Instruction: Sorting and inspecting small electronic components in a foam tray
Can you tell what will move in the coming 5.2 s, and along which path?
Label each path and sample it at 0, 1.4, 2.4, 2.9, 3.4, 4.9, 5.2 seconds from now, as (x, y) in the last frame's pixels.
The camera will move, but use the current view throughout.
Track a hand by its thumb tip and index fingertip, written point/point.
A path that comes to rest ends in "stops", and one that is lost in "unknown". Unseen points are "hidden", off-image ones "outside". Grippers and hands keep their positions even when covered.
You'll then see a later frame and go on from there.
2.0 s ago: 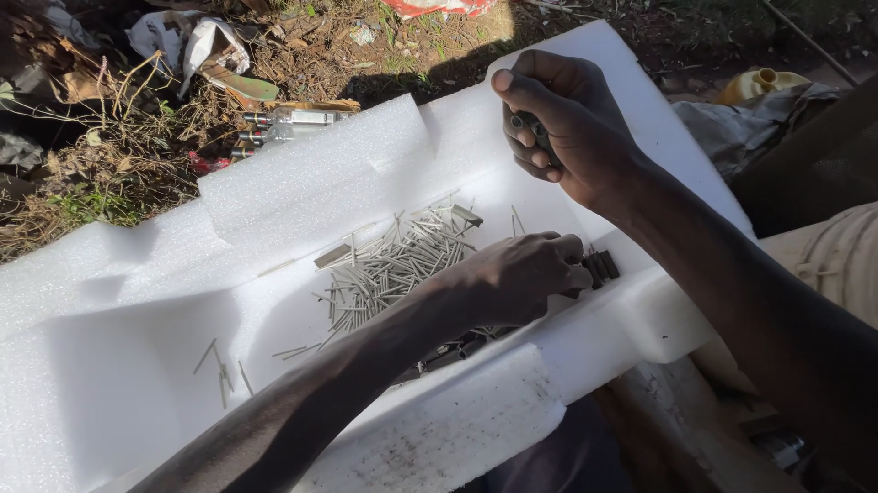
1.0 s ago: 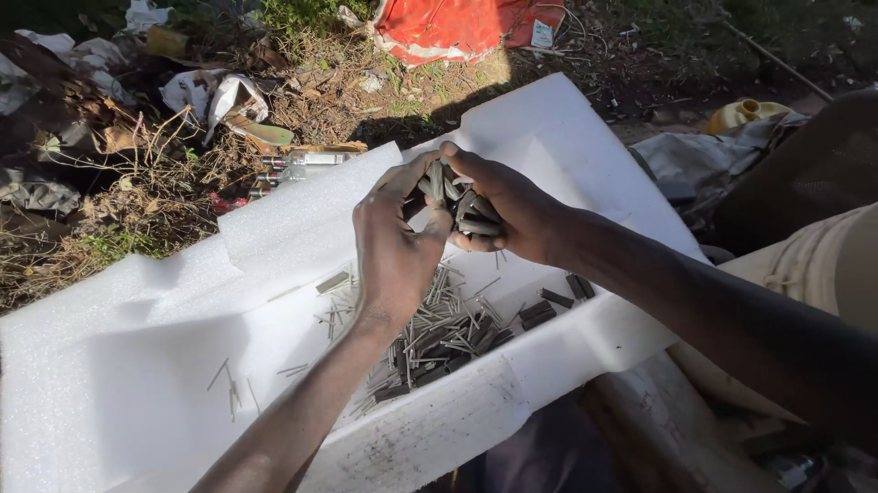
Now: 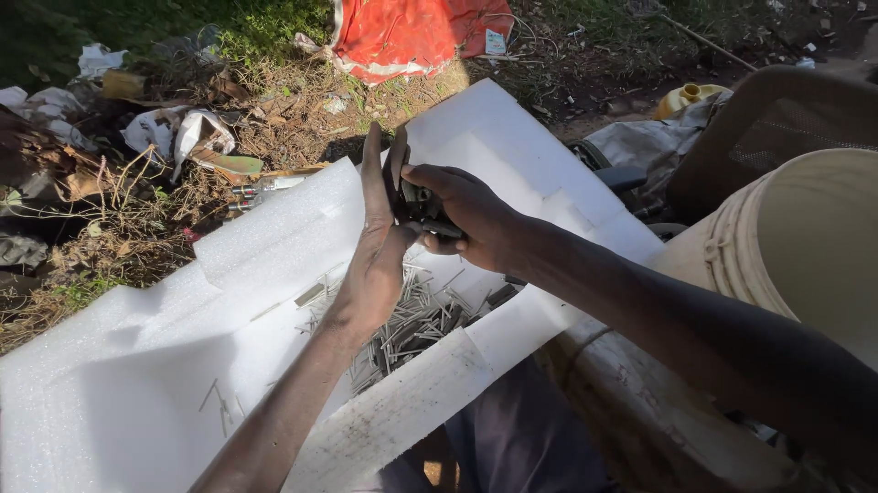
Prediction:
handful of dark tubular components: hidden hidden (541, 297) (507, 268) (415, 260) (358, 215) (378, 232)
few dark components with metal pins: hidden hidden hidden (382, 251) (344, 243) (297, 276) (299, 295)
left hand: (419, 228)/(376, 126) (495, 334)/(524, 296) (528, 312)/(517, 309) (386, 249)/(380, 274) (329, 247)/(349, 266) (311, 281)/(322, 262) (301, 308)/(310, 293)
right hand: (401, 173)/(407, 192) (830, 240)/(850, 223) (552, 296)/(559, 302) (505, 281)/(523, 288) (415, 261)/(433, 243) (339, 233)/(359, 251) (338, 225)/(369, 252)

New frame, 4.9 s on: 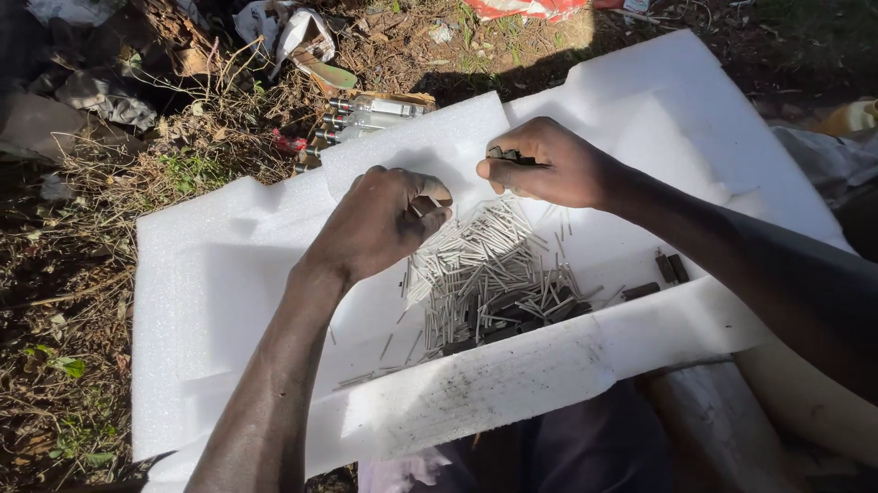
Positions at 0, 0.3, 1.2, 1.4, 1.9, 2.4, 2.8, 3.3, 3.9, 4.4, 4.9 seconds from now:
handful of dark tubular components: (510, 156) (529, 182) (537, 162) (531, 161) (526, 158) (535, 153) (535, 150) (530, 161) stops
few dark components with metal pins: (424, 205) (410, 225) (450, 191) (453, 191) (429, 149) (452, 156) (424, 138) (441, 157) (447, 158) (456, 151) (487, 169)
left hand: (438, 215)/(452, 198) (410, 238)/(420, 225) (480, 195)/(491, 187) (482, 197)/(489, 187) (459, 142)/(455, 140) (464, 157)/(461, 156) (420, 122)/(437, 136) (470, 156)/(466, 157) (468, 151)/(466, 158) (456, 142)/(465, 133) (486, 179)/(497, 160)
right hand: (483, 171)/(497, 197) (487, 162)/(512, 201) (488, 163)/(478, 159) (487, 161)/(477, 155) (475, 175)/(475, 169) (480, 163)/(475, 163) (492, 168)/(495, 178) (477, 179)/(468, 178) (480, 178)/(473, 175) (481, 179)/(467, 180) (479, 184)/(476, 181)

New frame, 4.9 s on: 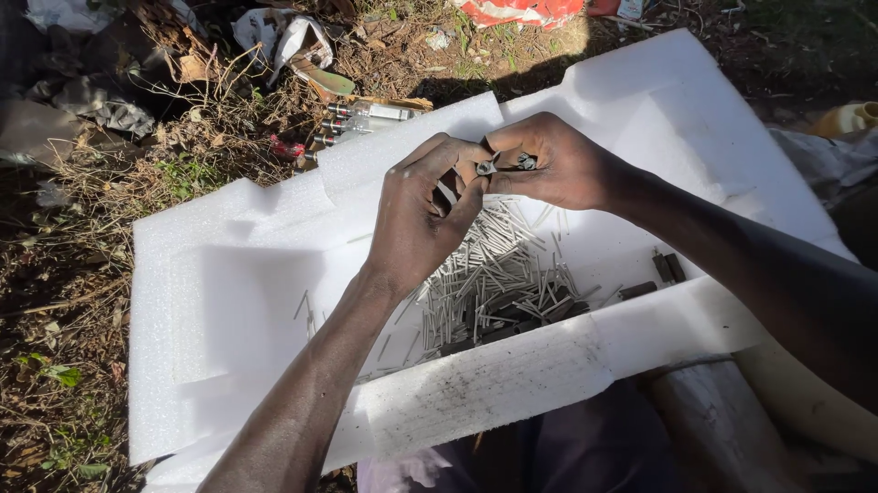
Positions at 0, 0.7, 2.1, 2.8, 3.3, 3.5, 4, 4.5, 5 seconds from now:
handful of dark tubular components: (523, 162) (572, 110) (547, 150) (549, 155) (543, 153) (539, 153) (537, 197) (530, 152) (526, 169)
few dark components with metal pins: hidden hidden (488, 158) (463, 129) (473, 121) (467, 121) (441, 131) (474, 127) (465, 157)
left hand: (479, 179)/(490, 160) (669, 272)/(685, 269) (497, 155)/(501, 153) (485, 113)/(482, 111) (484, 126)/(486, 112) (475, 113)/(484, 119) (426, 107)/(451, 131) (494, 117)/(516, 140) (453, 119)/(488, 137)
right hand: (472, 184)/(470, 182) (556, 53)/(535, 118) (504, 125)/(499, 145) (506, 128)/(501, 136) (489, 153)/(489, 164) (483, 154)/(485, 174) (502, 199)/(485, 217) (483, 165)/(473, 179) (489, 200)/(481, 219)

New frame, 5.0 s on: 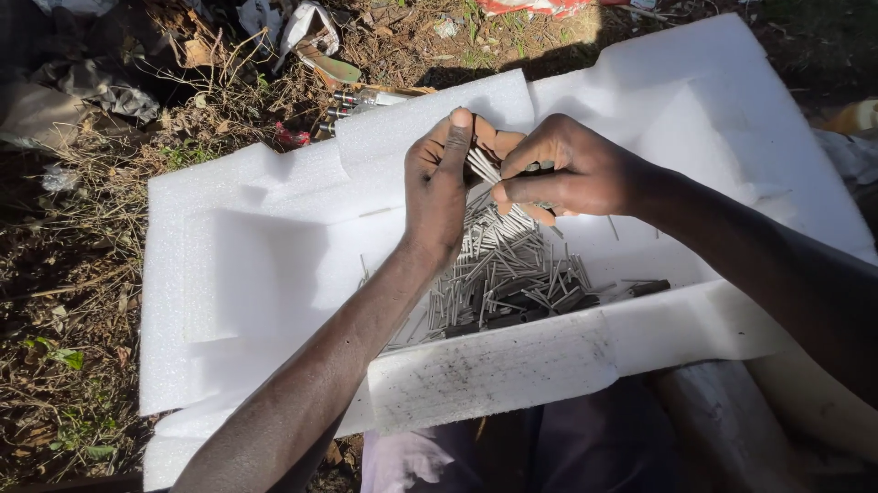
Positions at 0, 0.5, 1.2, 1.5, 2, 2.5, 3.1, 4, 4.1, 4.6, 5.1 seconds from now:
white foam tray: (487, 244) (487, 244) (487, 244) (487, 244) (487, 244) (487, 244) (487, 244) (479, 255) (471, 261) (495, 224) (600, 302)
handful of dark tubular components: (540, 167) (549, 144) (547, 141) (539, 133) (594, 115) (565, 139) (561, 146) (690, 242) (654, 413) hidden hidden
few dark components with metal pins: (477, 153) (467, 135) (466, 133) (488, 127) hidden hidden hidden hidden hidden hidden hidden
left hand: (467, 114)/(502, 133) (454, 112)/(502, 103) (454, 113)/(499, 95) (489, 125)/(513, 86) (552, 266)/(558, 234) (499, 321)/(589, 298) (513, 245)/(576, 259) (461, 168)/(423, 124) (468, 161)/(427, 134) (383, 140)/(356, 112) (405, 297)/(294, 215)
right hand: (501, 198)/(493, 217) (495, 158)/(529, 192) (503, 168)/(511, 166) (499, 161)/(489, 146) (584, 44)/(564, 113) (529, 90)/(535, 147) (523, 98)/(536, 160) (610, 240)/(582, 266) (592, 422)/(567, 438) (675, 229)/(638, 233) (671, 118)/(659, 142)

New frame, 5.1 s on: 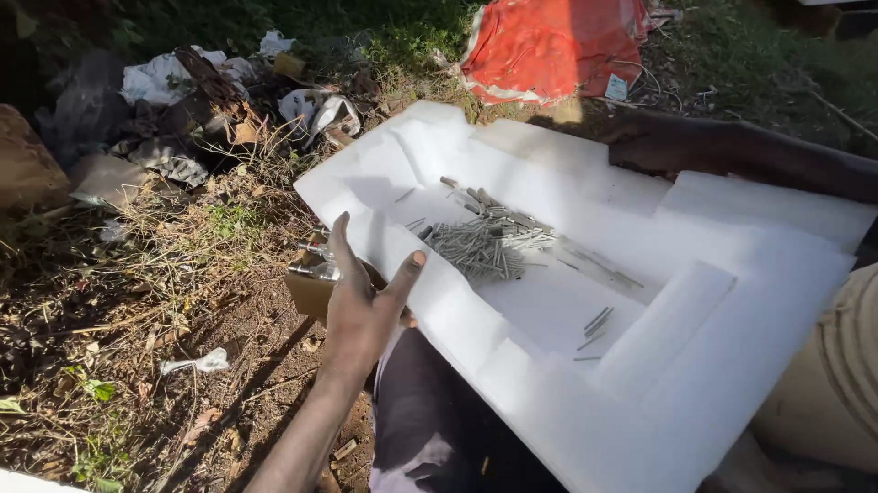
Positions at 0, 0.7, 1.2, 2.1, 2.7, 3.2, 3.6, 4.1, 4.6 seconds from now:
white foam tray: (562, 281) (559, 290) (477, 264) (523, 264) stops
handful of dark tubular components: hidden (596, 163) (534, 130) (516, 239) (507, 234) (500, 230) (517, 218) (505, 229) (585, 181)
left hand: (419, 257)/(343, 213) (461, 342)/(476, 273) (506, 354)/(472, 284) (520, 282)/(523, 275) (432, 251)/(426, 249) (455, 265)/(454, 254) (461, 258)/(460, 252) (472, 247)/(473, 245) (483, 258)/(483, 262)
right hand: (612, 161)/(606, 178) (578, 163)/(576, 155) (521, 135)/(522, 146) (485, 273)/(455, 252) (492, 251)/(496, 251) (491, 229)/(496, 231) (501, 225)/(485, 228) (492, 227)/(481, 230) (562, 147)/(561, 178)

